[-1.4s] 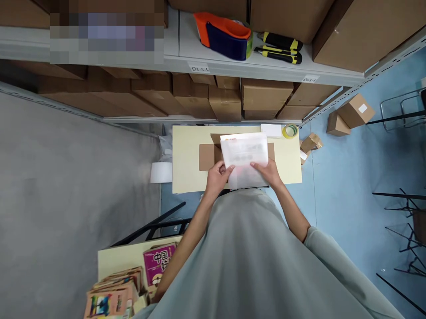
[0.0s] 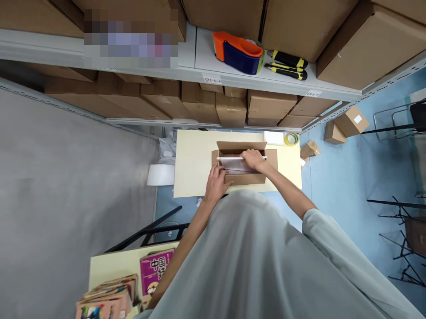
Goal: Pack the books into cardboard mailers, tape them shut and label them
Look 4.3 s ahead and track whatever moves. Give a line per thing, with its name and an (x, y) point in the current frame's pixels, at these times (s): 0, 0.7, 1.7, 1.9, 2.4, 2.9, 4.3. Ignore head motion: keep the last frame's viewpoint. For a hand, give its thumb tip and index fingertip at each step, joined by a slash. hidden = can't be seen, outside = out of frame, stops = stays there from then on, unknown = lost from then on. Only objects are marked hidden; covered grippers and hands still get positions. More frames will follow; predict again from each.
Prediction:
book in white foam wrap: (238, 164) (240, 158) (244, 157) (244, 158) (244, 159) (247, 155) (247, 155)
small brown cardboard box: (243, 164) (243, 164) (243, 164) (243, 164) (243, 164) (244, 163) (245, 155)
left hand: (233, 181)/(230, 173) (235, 177)/(231, 173) (232, 179)/(231, 172) (232, 178)/(231, 171) (232, 178)/(232, 173) (211, 164)/(207, 160) (230, 160)/(216, 139)
right hand: (244, 161)/(241, 160) (248, 157)/(246, 157) (258, 157)/(253, 157) (256, 159)/(252, 158) (257, 160)/(251, 158) (279, 160)/(278, 160) (261, 162)/(270, 144)

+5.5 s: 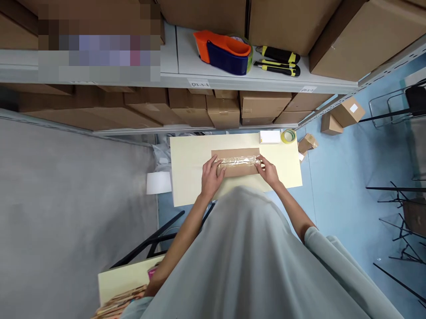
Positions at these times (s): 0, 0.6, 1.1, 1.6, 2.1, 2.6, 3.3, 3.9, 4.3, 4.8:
orange and blue tape dispenser: (224, 53) (224, 53) (224, 53) (224, 51) (229, 53) (222, 64) (243, 167) (244, 168) stops
left hand: (225, 169)/(223, 161) (222, 169)/(222, 163) (221, 170)/(223, 163) (222, 170)/(224, 162) (223, 170)/(224, 163) (224, 170)/(225, 163) (222, 168)/(222, 160) (226, 170)/(229, 169) stops
right hand: (256, 165)/(255, 159) (256, 166)/(255, 161) (255, 166)/(254, 162) (217, 62)/(230, 43) (216, 61)/(233, 58) (211, 84)/(229, 82) (237, 176)/(249, 171) (240, 177)/(250, 172) (241, 178)/(250, 174) (239, 181)/(250, 175)

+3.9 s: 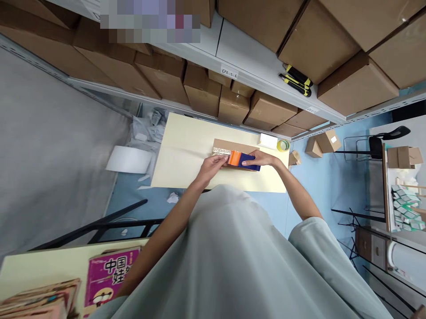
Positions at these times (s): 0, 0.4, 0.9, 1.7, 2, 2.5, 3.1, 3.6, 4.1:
orange and blue tape dispenser: (244, 160) (245, 161) (244, 162) (251, 157) (247, 151) (244, 149) (242, 151) (239, 151) (234, 150)
left hand: (229, 157)/(229, 158) (232, 159)/(230, 158) (228, 160)/(229, 159) (214, 150)/(213, 153) (209, 144)/(209, 147) (212, 145)/(210, 148) (216, 146)/(211, 150) (212, 146)/(208, 149) (210, 148)/(207, 151)
right hand: (242, 166)/(249, 166) (242, 168)/(248, 167) (240, 169)/(248, 168) (243, 164)/(254, 164) (238, 156)/(249, 159) (236, 153)/(251, 156) (234, 155)/(249, 156) (229, 153)/(245, 156) (224, 155)/(243, 155)

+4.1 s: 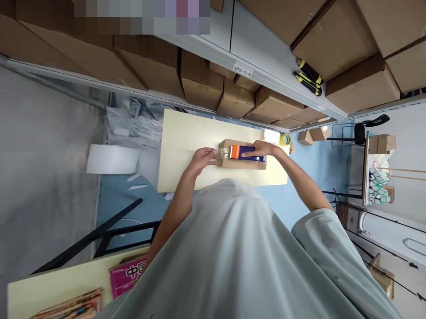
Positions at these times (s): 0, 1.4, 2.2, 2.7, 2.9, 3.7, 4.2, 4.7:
orange and blue tape dispenser: (247, 152) (250, 157) (290, 160) (285, 158) (277, 157) (285, 142) (273, 56) (273, 53)
left hand: (220, 150)/(216, 152) (243, 167)/(231, 140) (243, 168)/(231, 139) (241, 169)/(229, 138) (241, 169)/(228, 139) (242, 169)/(231, 140) stops
right hand: (240, 159)/(256, 157) (241, 162)/(251, 159) (284, 165)/(289, 165) (279, 164)/(285, 163) (273, 162)/(278, 161) (282, 144)/(285, 146) (262, 62)/(274, 65) (264, 55)/(276, 52)

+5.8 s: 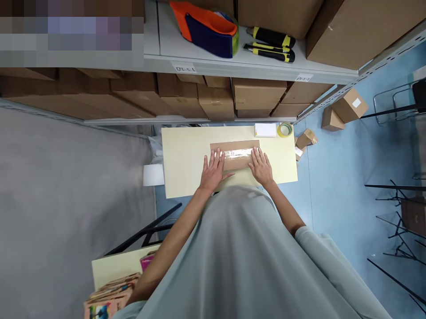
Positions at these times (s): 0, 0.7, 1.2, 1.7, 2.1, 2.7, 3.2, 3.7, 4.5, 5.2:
left hand: (233, 170)/(224, 151) (234, 161)/(222, 147) (225, 153)/(210, 145) (236, 160)/(232, 146) (228, 165)/(222, 151) (235, 167)/(232, 152) (219, 160)/(210, 148) (223, 165)/(212, 149) (219, 161)/(206, 156) (226, 159)/(208, 148)
right hand: (248, 163)/(249, 150) (245, 158)/(249, 146) (251, 151)/(258, 139) (242, 159)/(240, 147) (249, 161)/(250, 149) (239, 162)/(239, 151) (256, 156)/(262, 148) (255, 157)/(259, 149) (248, 160)/(261, 152) (245, 157)/(254, 148)

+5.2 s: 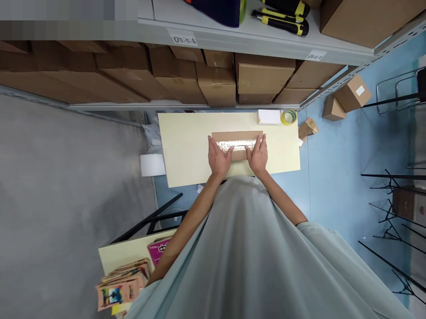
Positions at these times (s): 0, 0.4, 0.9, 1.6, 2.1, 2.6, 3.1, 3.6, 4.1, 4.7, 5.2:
small brown cardboard box: (238, 145) (238, 146) (239, 146) (238, 146) (238, 147) (238, 147) (237, 158) (241, 155) (240, 149) (255, 147) (250, 149)
left hand: (230, 146)/(210, 134) (230, 142)/(208, 136) (226, 144)/(212, 135) (228, 143)/(213, 130) (215, 142)/(210, 135) (224, 159)/(211, 145) (217, 157)/(217, 153) (220, 169)/(215, 159) (218, 155)/(220, 150) (230, 151)/(227, 147) (229, 145)/(230, 150)
right hand: (249, 144)/(258, 134) (248, 141)/(264, 134) (252, 145)/(264, 137) (253, 141)/(262, 136) (260, 143)/(266, 138) unknown

